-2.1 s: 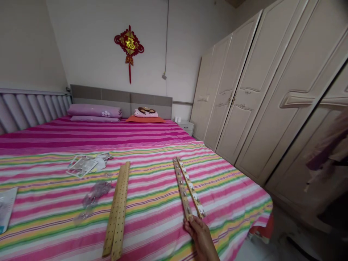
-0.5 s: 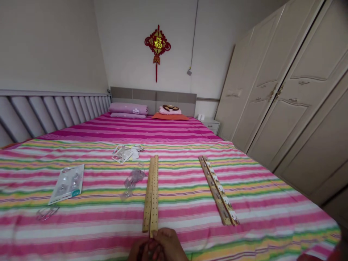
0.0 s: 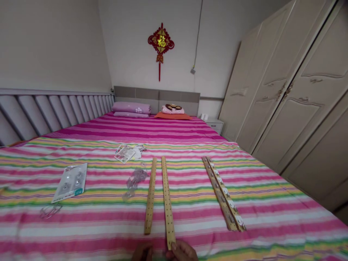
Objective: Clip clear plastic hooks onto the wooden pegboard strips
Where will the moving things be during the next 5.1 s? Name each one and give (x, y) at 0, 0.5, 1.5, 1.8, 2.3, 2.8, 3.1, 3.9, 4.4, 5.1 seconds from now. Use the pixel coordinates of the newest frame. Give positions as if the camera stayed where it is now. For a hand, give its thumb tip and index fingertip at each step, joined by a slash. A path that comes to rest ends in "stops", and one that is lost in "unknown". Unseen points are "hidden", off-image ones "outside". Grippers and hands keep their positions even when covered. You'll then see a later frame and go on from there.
clear plastic hook: hidden (123, 210) (152, 201) (163, 211) (179, 240) (174, 231) (176, 215) (170, 229) stops

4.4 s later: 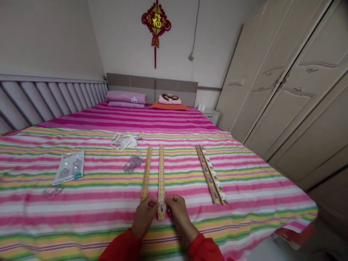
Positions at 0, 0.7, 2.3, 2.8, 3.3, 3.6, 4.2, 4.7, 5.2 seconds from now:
clear plastic hook: hidden hidden hidden (124, 170) (124, 170) (123, 170) (136, 175) (160, 185) (161, 185)
left hand: (158, 204)/(157, 205) (158, 204)/(157, 206) (155, 197)/(156, 195) (128, 171)/(125, 167) (126, 172)/(125, 166) (121, 170)/(121, 170) (132, 175)/(131, 171) (158, 186)/(156, 183) (161, 183)/(160, 185)
right hand: (165, 198)/(167, 203) (165, 198)/(168, 202) (167, 193)/(170, 202) (169, 193)/(171, 204) (168, 193)/(171, 203) (169, 193)/(171, 203) (169, 192)/(171, 200) (164, 185)/(165, 188) (164, 183)/(165, 187)

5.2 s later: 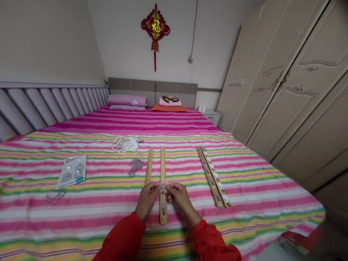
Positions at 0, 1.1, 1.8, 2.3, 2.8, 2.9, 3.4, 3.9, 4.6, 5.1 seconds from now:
clear plastic hook: hidden hidden hidden hidden hidden hidden (136, 165) (133, 165) (128, 169) (128, 172)
left hand: (163, 186)/(161, 188) (161, 190)/(163, 188) (162, 190)/(164, 187) (162, 191)/(163, 184) (161, 193)/(163, 185) (160, 189)/(162, 184) (141, 168)/(140, 168) (132, 160)/(131, 163) (124, 167)/(121, 169) (126, 170)/(123, 170)
right hand: (166, 185)/(167, 189) (166, 187)/(168, 189) (166, 188)/(168, 189) (166, 188)/(168, 189) (166, 190)/(168, 188) (166, 188)/(168, 188) (168, 184)/(169, 189) (168, 184)/(169, 189) (167, 184)/(169, 188) (135, 175)/(131, 177)

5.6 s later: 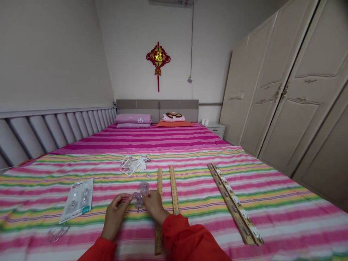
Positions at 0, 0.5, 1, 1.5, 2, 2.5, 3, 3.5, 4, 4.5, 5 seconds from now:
clear plastic hook: (138, 199) (132, 190) (142, 187) (170, 192) (179, 194) (177, 197) (176, 200) stops
left hand: (134, 198)/(130, 198) (128, 193)/(125, 192) (139, 192)/(139, 190) (168, 199)/(168, 196) (169, 193)/(169, 193) (176, 197)/(174, 198) (174, 199)/(172, 201) (174, 200)/(173, 202) (174, 200)/(172, 203) (174, 202)/(174, 200) (174, 204)/(175, 201)
right hand: (145, 199)/(144, 203) (142, 198)/(142, 201) (167, 190)/(166, 191) (174, 193)/(176, 196) (184, 193)/(184, 196) (181, 194)/(182, 197) (179, 197)/(181, 197) stops

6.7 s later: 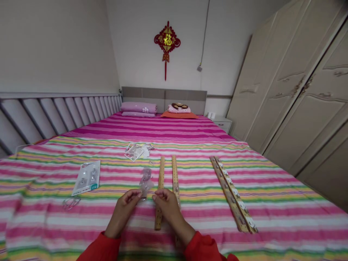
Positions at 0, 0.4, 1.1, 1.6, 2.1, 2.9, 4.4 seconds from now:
clear plastic hook: (146, 188) (152, 190) (164, 189) (171, 191) (174, 190) (174, 191) (176, 179)
left hand: (143, 193)/(142, 192) (145, 198)/(145, 199) (143, 193)/(146, 191) (169, 201)/(168, 195) (171, 197)/(171, 197) (171, 192)/(168, 193) (174, 176)/(173, 177)
right hand: (153, 195)/(156, 194) (159, 188)/(159, 191) (169, 187)/(170, 190) (176, 187)/(177, 192) (176, 188)/(177, 193) (181, 188)/(180, 191) (179, 174)/(180, 177)

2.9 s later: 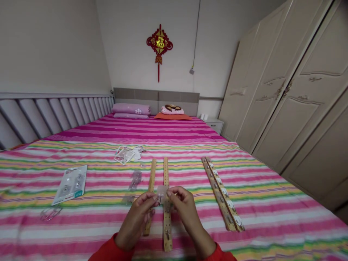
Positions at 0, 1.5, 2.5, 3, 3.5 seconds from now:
clear plastic hook: (162, 195) (167, 181) stops
left hand: (158, 196)/(156, 197) (164, 178)/(163, 180) (165, 177)/(164, 177) stops
right hand: (168, 191)/(168, 194) (170, 176)/(171, 179) (169, 174)/(171, 177) unknown

